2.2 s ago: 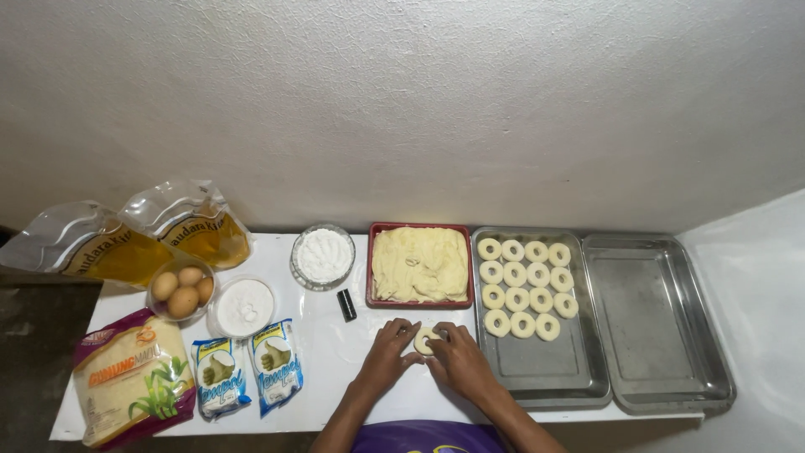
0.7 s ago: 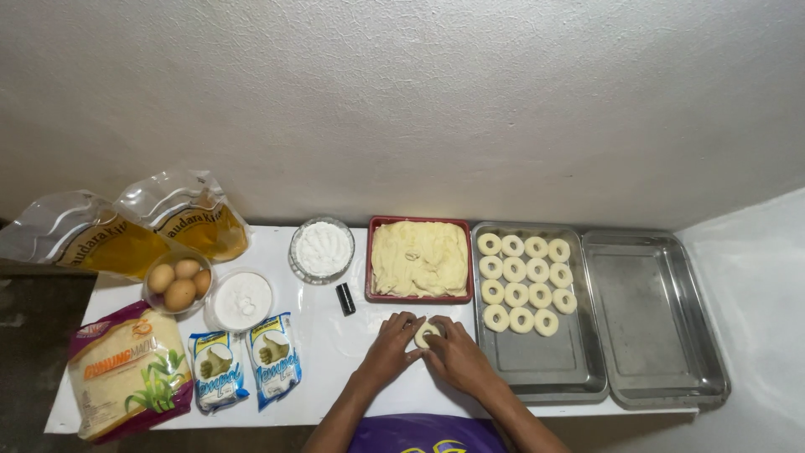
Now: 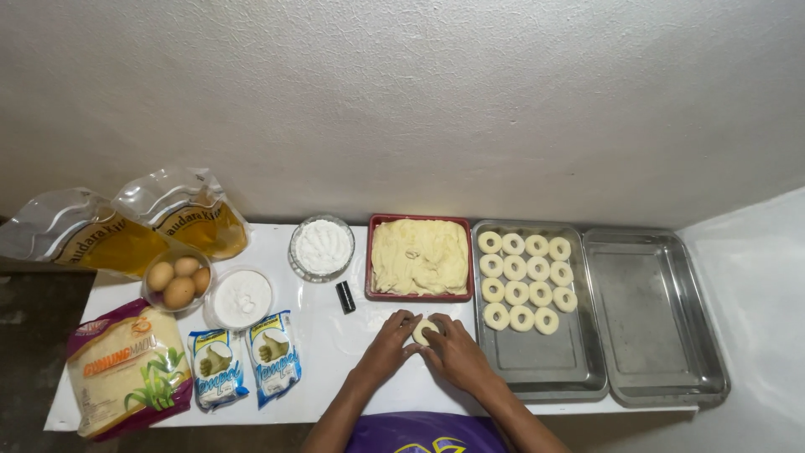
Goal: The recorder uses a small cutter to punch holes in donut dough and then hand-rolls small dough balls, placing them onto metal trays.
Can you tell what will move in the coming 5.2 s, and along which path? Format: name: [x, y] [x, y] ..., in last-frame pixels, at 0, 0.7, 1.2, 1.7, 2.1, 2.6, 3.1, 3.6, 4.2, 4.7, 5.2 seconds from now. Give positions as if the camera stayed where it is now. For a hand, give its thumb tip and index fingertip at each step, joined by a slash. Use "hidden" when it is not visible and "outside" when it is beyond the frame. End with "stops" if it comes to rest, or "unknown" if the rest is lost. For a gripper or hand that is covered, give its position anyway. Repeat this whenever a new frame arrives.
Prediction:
raw dough ring: [425, 332] [424, 332] [423, 334] [417, 328] [415, 326] [375, 333] [408, 339] [416, 329] stops
left hand: [424, 350]/[424, 316] [417, 347]/[422, 314] [407, 339]/[413, 324] [380, 325]/[383, 308] [349, 328]/[353, 315] [343, 329]/[347, 317] [354, 330]/[361, 316] [416, 346]/[410, 318] [414, 344]/[410, 317] [409, 343]/[410, 324] [414, 349]/[409, 321]
right hand: [422, 352]/[426, 333] [423, 356]/[425, 336] [424, 356]/[427, 335] [435, 326]/[437, 316] [409, 351]/[415, 326] [380, 359]/[379, 336] [417, 338]/[418, 336] [411, 357]/[422, 317] [408, 374]/[420, 330] [424, 374]/[430, 336] [423, 335]/[425, 317]

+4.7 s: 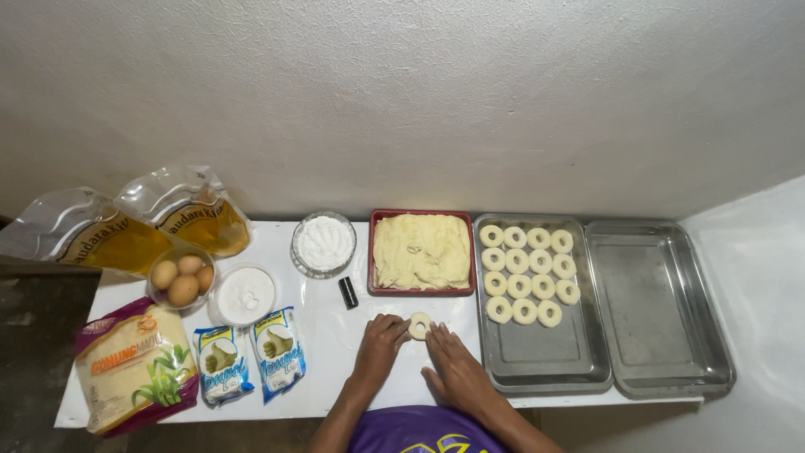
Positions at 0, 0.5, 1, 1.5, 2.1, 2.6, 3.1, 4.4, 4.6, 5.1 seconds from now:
raw dough ring: [420, 326] [417, 328] [419, 342] [404, 335] [410, 337] [437, 339] [486, 329] [578, 305] [583, 305] [588, 304]
left hand: [409, 340]/[410, 321] [414, 345]/[409, 318] [390, 327]/[393, 317] [389, 326]/[392, 315] [414, 338]/[410, 322] [437, 338]/[434, 320] [477, 319]/[478, 311] [495, 312]/[494, 307] [498, 311]/[496, 308] [509, 311]/[508, 308]
right hand: [425, 370]/[430, 332] [422, 331]/[425, 313] [422, 344]/[423, 330] [405, 337]/[409, 319] [423, 326]/[420, 316] [443, 325]/[428, 329] [503, 316]/[486, 317] [596, 305]/[581, 299] [598, 307]/[587, 301] [606, 311]/[593, 304]

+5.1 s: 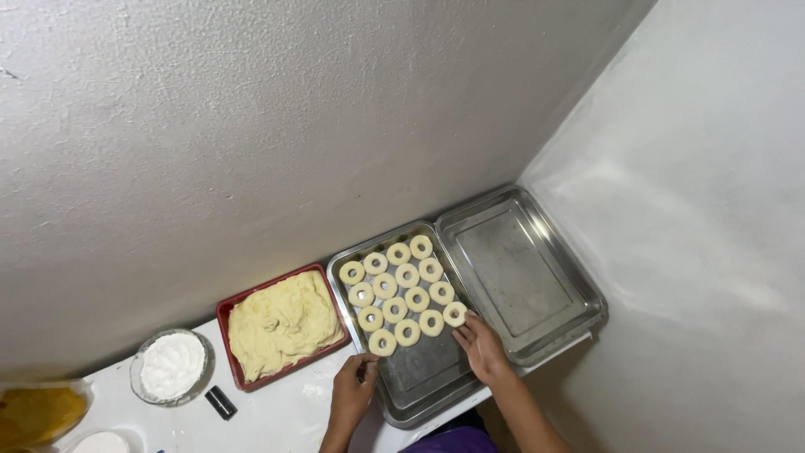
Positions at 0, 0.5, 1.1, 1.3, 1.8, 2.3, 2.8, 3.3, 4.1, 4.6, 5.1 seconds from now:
raw dough ring: [455, 313] [444, 327] stops
left hand: [374, 364]/[375, 359] [372, 368]/[372, 363] [358, 377]/[360, 373] [342, 386]/[344, 388] [292, 429]/[287, 432] [261, 418]/[250, 416] [236, 407]/[209, 378] [240, 396]/[227, 365] [244, 388]/[246, 369] [231, 388]/[236, 373] [228, 393]/[232, 373]
right hand: [469, 315]/[461, 310] [476, 325]/[470, 317] [471, 331]/[467, 324] [437, 339]/[433, 342] [266, 326]/[265, 309] [263, 322]/[264, 315] [231, 393]/[220, 386] [244, 390]/[232, 381] [243, 394]/[236, 378] [248, 394]/[247, 384] [234, 395]/[252, 376]

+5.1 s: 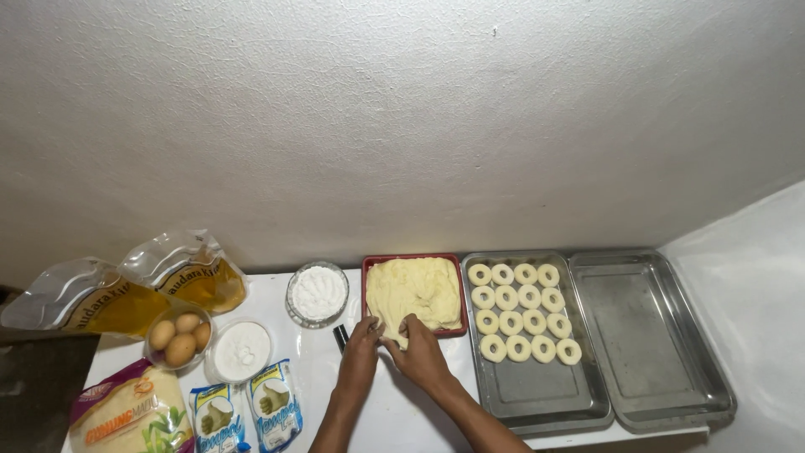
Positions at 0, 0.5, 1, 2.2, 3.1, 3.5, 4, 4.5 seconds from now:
small lump of dough: hidden hidden hidden [388, 340] [402, 349] [402, 355] [394, 355] [394, 357]
right hand: [385, 341]/[403, 331] [388, 336]/[409, 338] [388, 326]/[401, 333] [383, 341]/[405, 321] [402, 343]/[407, 343] [400, 349]/[413, 344] [395, 339]/[397, 355] [394, 334]/[396, 354]

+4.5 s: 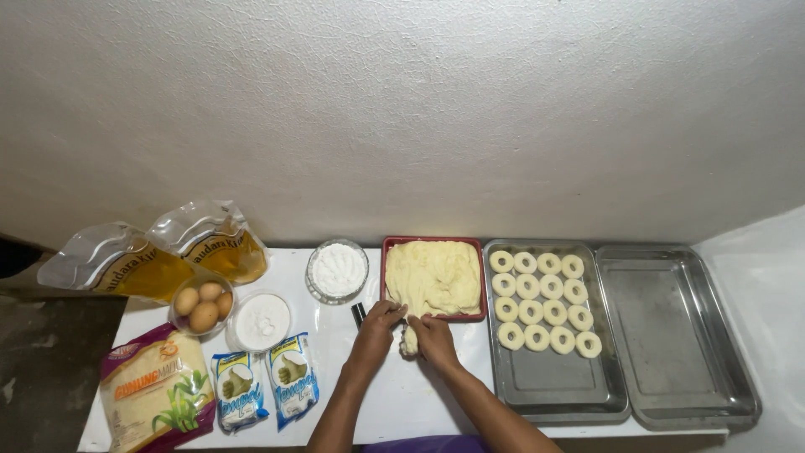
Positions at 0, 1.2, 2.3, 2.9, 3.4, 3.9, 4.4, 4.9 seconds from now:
small lump of dough: [410, 340] [419, 347] [436, 344] [409, 350] [406, 343] [463, 342] [477, 342] [492, 343]
left hand: [387, 325]/[407, 305] [399, 326]/[416, 304] [414, 324]/[443, 328] [418, 333]/[427, 336] [386, 314]/[411, 335] [424, 339]/[440, 341] [380, 334]/[399, 333] [383, 344]/[399, 345]
right hand: [410, 317]/[412, 337] [416, 325]/[418, 340] [451, 337]/[440, 331] [468, 327]/[462, 328] [465, 334]/[458, 318] [445, 337]/[446, 336] [494, 310]/[494, 339] [500, 307]/[494, 346]

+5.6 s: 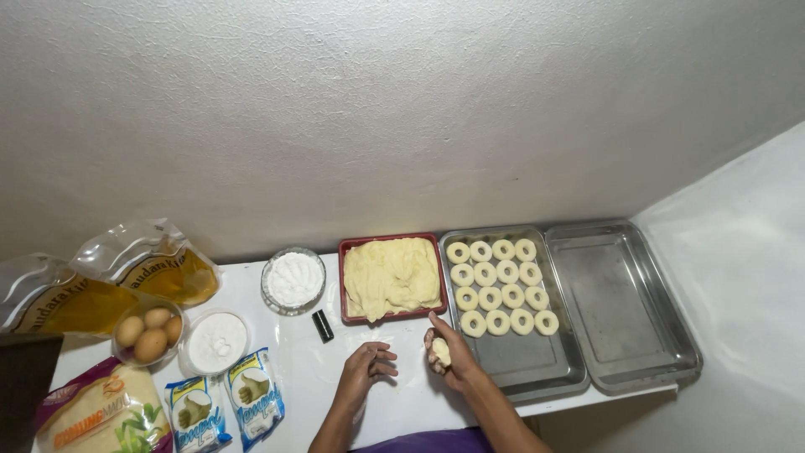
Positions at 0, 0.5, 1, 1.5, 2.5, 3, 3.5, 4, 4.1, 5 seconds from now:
small lump of dough: [440, 351] [434, 353] [427, 355] [423, 354] [428, 362] [421, 355] [420, 355] [419, 356] [420, 359] [428, 366]
right hand: [433, 314]/[431, 339] [427, 316]/[436, 348] [421, 322]/[418, 350] [415, 334]/[411, 325] [426, 317]/[433, 349] [423, 335]/[416, 332] [414, 331]/[427, 356] [403, 333]/[397, 332] [403, 338]/[398, 336] [412, 339]/[410, 351]

